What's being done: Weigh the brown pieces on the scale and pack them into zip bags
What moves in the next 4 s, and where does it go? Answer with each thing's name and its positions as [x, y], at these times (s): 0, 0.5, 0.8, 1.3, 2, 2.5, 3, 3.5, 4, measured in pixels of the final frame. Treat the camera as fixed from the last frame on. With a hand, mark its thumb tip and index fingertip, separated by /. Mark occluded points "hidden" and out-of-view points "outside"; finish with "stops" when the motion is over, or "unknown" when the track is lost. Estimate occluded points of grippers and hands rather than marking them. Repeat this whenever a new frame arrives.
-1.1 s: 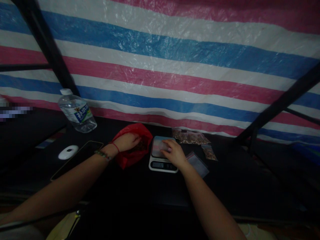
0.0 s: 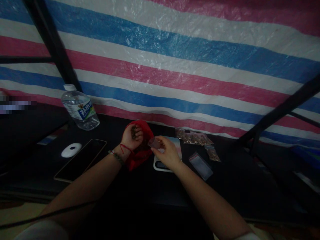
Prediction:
small clear zip bag: [155, 143] [141, 143] [142, 145] [143, 145] [145, 145] [144, 145] [145, 143] [146, 142] [148, 140]
handful of brown pieces: [134, 133] [132, 135] [134, 135] [136, 136] [140, 138] [139, 137] [141, 138] [144, 139] hidden
left hand: [137, 125]/[136, 127] [132, 126]/[132, 131] [135, 127]/[135, 131] [136, 128]/[137, 131] [142, 130]/[141, 134] [138, 128]/[139, 132] unknown
right hand: [153, 149]/[153, 139] [137, 147]/[138, 141] [138, 148]/[140, 142] [138, 148]/[141, 143] [138, 148]/[142, 144] [138, 148]/[141, 143] [141, 146]/[142, 140] [143, 145]/[146, 136] [144, 145]/[147, 136]

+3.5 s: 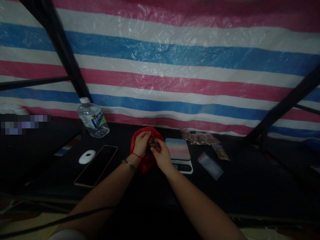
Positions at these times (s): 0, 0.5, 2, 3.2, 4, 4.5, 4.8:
left hand: [151, 132]/[152, 133] [152, 135]/[153, 135] [150, 147]/[149, 144] [155, 144]/[159, 140] [152, 150]/[154, 149] [153, 152]/[155, 151] [150, 145]/[154, 144]

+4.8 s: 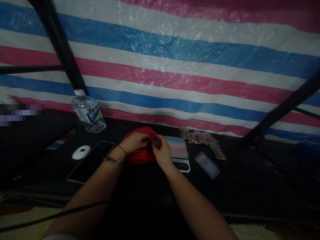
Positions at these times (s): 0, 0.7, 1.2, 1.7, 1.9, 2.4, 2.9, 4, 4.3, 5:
small clear zip bag: [157, 142] [156, 142] [155, 142] [155, 142] [155, 143] [155, 143] [154, 145] [155, 143] [169, 137] [177, 144]
left hand: [148, 142]/[152, 141] [152, 138]/[155, 137] [149, 139]/[147, 144] [147, 151]/[149, 151] [146, 150]/[148, 150] [147, 142]/[149, 142] [152, 141]/[155, 138] [149, 136]/[154, 135] [153, 141]/[148, 144] [151, 150]/[153, 144]
right hand: [154, 146]/[155, 136] [152, 146]/[153, 137] [152, 146]/[155, 136] [150, 147]/[154, 137] [150, 147]/[153, 137] [153, 147]/[153, 138] [151, 148]/[151, 137] [151, 147]/[153, 137] [167, 141]/[167, 132] [192, 148]/[193, 140]

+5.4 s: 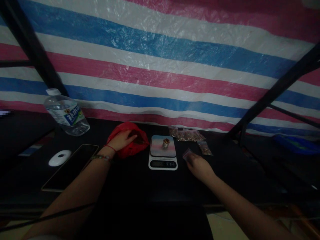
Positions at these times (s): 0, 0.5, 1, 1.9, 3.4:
small clear zip bag: [189, 157] [192, 148] [155, 145] [151, 142] [147, 206]
left hand: [137, 137]/[136, 134] [143, 138]/[146, 138] [149, 147]/[150, 148] [147, 141]/[146, 145] [152, 226]/[148, 226]
right hand: [189, 161]/[187, 157] [193, 146]/[191, 146] [155, 137]/[150, 138] [149, 149]/[148, 142] [155, 210]/[145, 203]

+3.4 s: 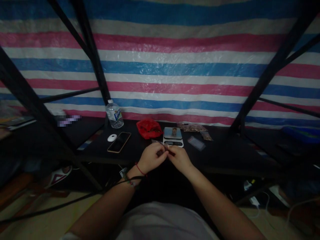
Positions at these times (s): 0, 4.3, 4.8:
small clear zip bag: [162, 148] [190, 140] [190, 141]
left hand: [165, 153]/[163, 154] [151, 143]/[153, 142] [154, 140]/[157, 141]
right hand: [167, 153]/[162, 149] [192, 144]/[190, 142] [192, 144]/[190, 142]

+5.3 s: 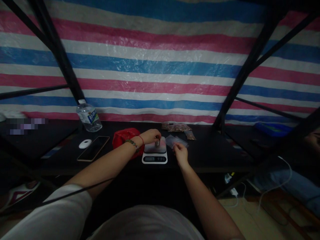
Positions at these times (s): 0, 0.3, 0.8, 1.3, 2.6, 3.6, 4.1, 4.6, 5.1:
small clear zip bag: [172, 141] [172, 141] [172, 141] [156, 144] [140, 162] [141, 160] [144, 150] [137, 150] [125, 142]
left hand: [158, 140]/[160, 140] [158, 140]/[160, 140] [156, 134]/[160, 134] [154, 159]/[157, 138] [144, 171]/[145, 155] [144, 167]/[146, 154] [148, 156]/[148, 145] [141, 154]/[138, 150] [129, 144]/[128, 137]
right hand: [174, 145]/[173, 143] [175, 145]/[172, 143] [175, 145]/[172, 143] [159, 148]/[157, 142] [145, 156]/[142, 159] [160, 139]/[158, 139] [169, 135]/[166, 133] [169, 142]/[166, 139] [173, 140]/[172, 136]

